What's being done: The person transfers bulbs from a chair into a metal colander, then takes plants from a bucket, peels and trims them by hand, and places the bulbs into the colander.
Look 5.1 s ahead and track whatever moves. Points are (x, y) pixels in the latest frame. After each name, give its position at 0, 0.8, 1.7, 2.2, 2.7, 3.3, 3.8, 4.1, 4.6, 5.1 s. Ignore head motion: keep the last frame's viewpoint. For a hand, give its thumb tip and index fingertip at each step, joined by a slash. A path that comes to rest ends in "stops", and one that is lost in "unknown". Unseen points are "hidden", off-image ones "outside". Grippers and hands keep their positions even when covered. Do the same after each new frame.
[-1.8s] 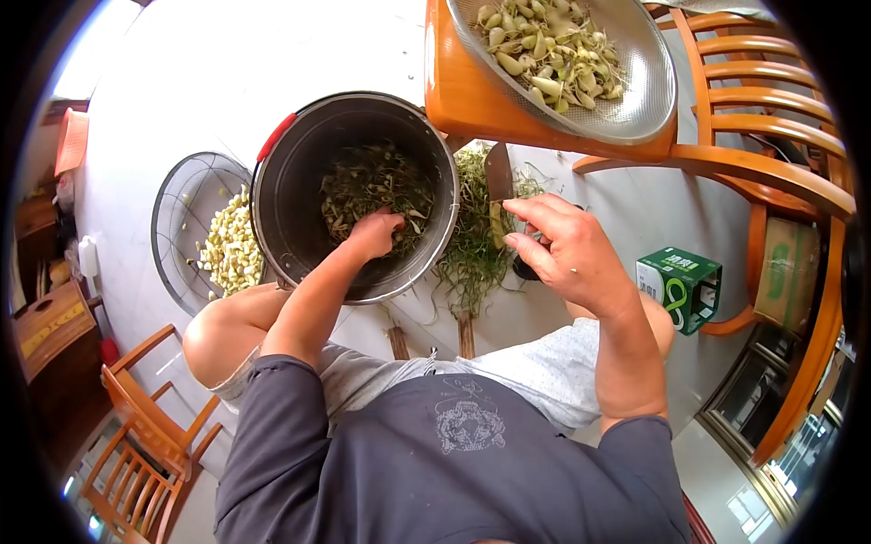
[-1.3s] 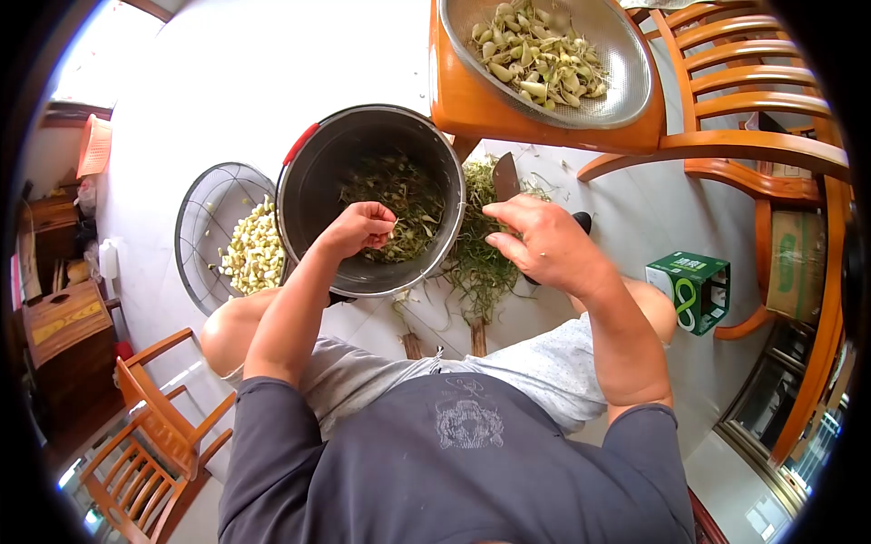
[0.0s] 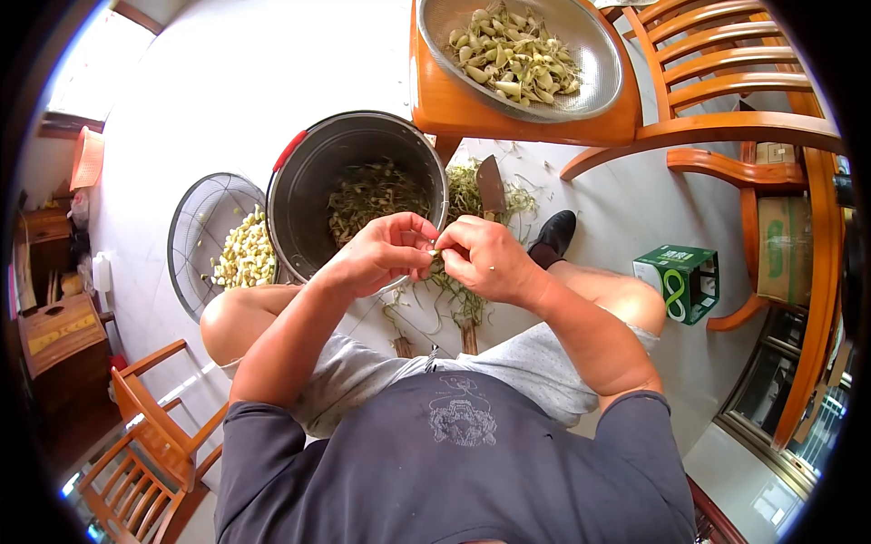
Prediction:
small pale bulb with stem: (434, 253) (533, 85) hidden hidden hidden hidden hidden hidden hidden hidden
thin bulb with curved green shoot: hidden hidden hidden hidden (376, 208) (344, 202) (380, 208) (390, 216) (420, 231) (434, 237)
slender bulb with long green stem: hidden hidden hidden hidden (387, 212) (418, 199) (400, 207) (412, 240) hidden hidden
left hand: (428, 257)/(434, 236) (527, 76)/(522, 71) (392, 219)/(395, 215) (405, 228)/(407, 221) (389, 224)/(381, 230) (360, 215)/(369, 212) (396, 215)/(410, 210) (410, 229)/(418, 231) (432, 245)/(433, 248) (441, 248)/(435, 255)
right hand: (451, 252)/(443, 246) (541, 267)/(529, 270) (510, 275)/(510, 276) (490, 273)/(493, 269) (430, 240)/(425, 212) (442, 190)/(438, 191) (416, 233)/(412, 227) (426, 242)/(421, 232) (446, 240)/(439, 232) (454, 241)/(461, 241)

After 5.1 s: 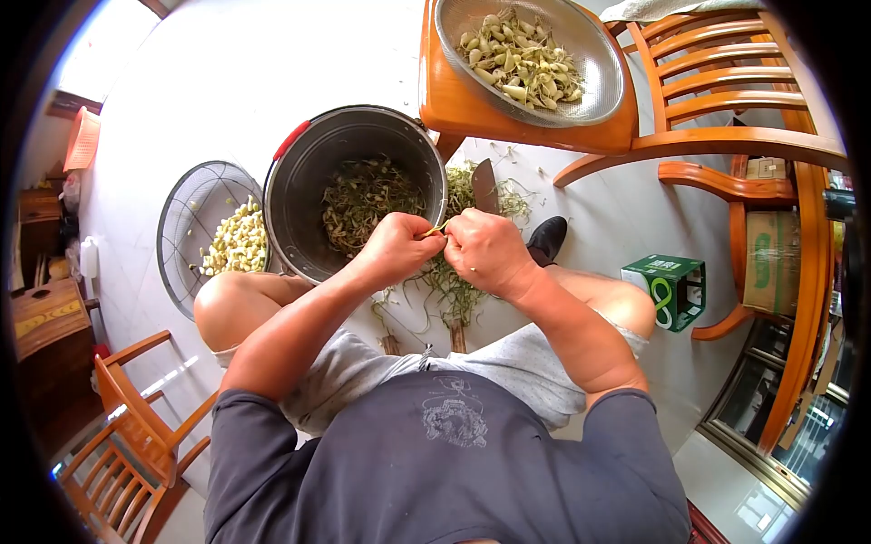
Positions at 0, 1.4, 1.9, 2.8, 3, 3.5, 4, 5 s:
left hand: (442, 242)/(435, 249) (437, 249)/(425, 258) (435, 246)/(423, 253) (515, 61)/(500, 88) (410, 192)/(400, 203) (378, 221)/(370, 223) (374, 191)/(380, 190) (366, 214)/(367, 216)
right hand: (455, 237)/(462, 237) (456, 242)/(446, 234) (451, 240)/(448, 238) (491, 276)/(487, 278) (491, 288)/(489, 288) (473, 288)/(471, 288) (445, 252)/(441, 234) (567, 86)/(585, 65)

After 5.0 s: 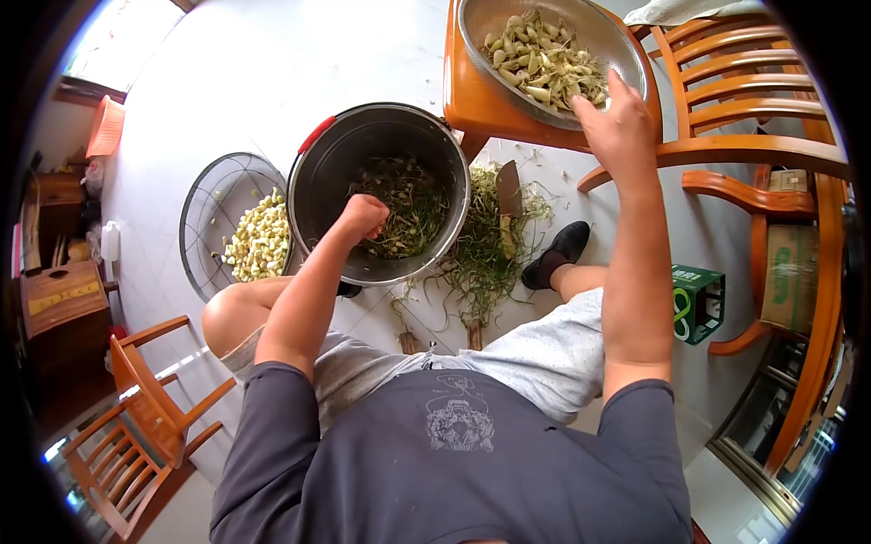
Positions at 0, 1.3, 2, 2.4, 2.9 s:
plump white bulb with stem: hidden (406, 218) (438, 234) (439, 244) (440, 233)
left hand: (389, 210)/(390, 212) (389, 188)/(392, 192) (441, 241)/(441, 239) (436, 246)/(433, 247) (441, 236)/(438, 239)
right hand: (589, 89)/(607, 67) (442, 241)/(439, 208) (448, 232)/(436, 212) (451, 244)/(446, 236) (454, 228)/(459, 229)

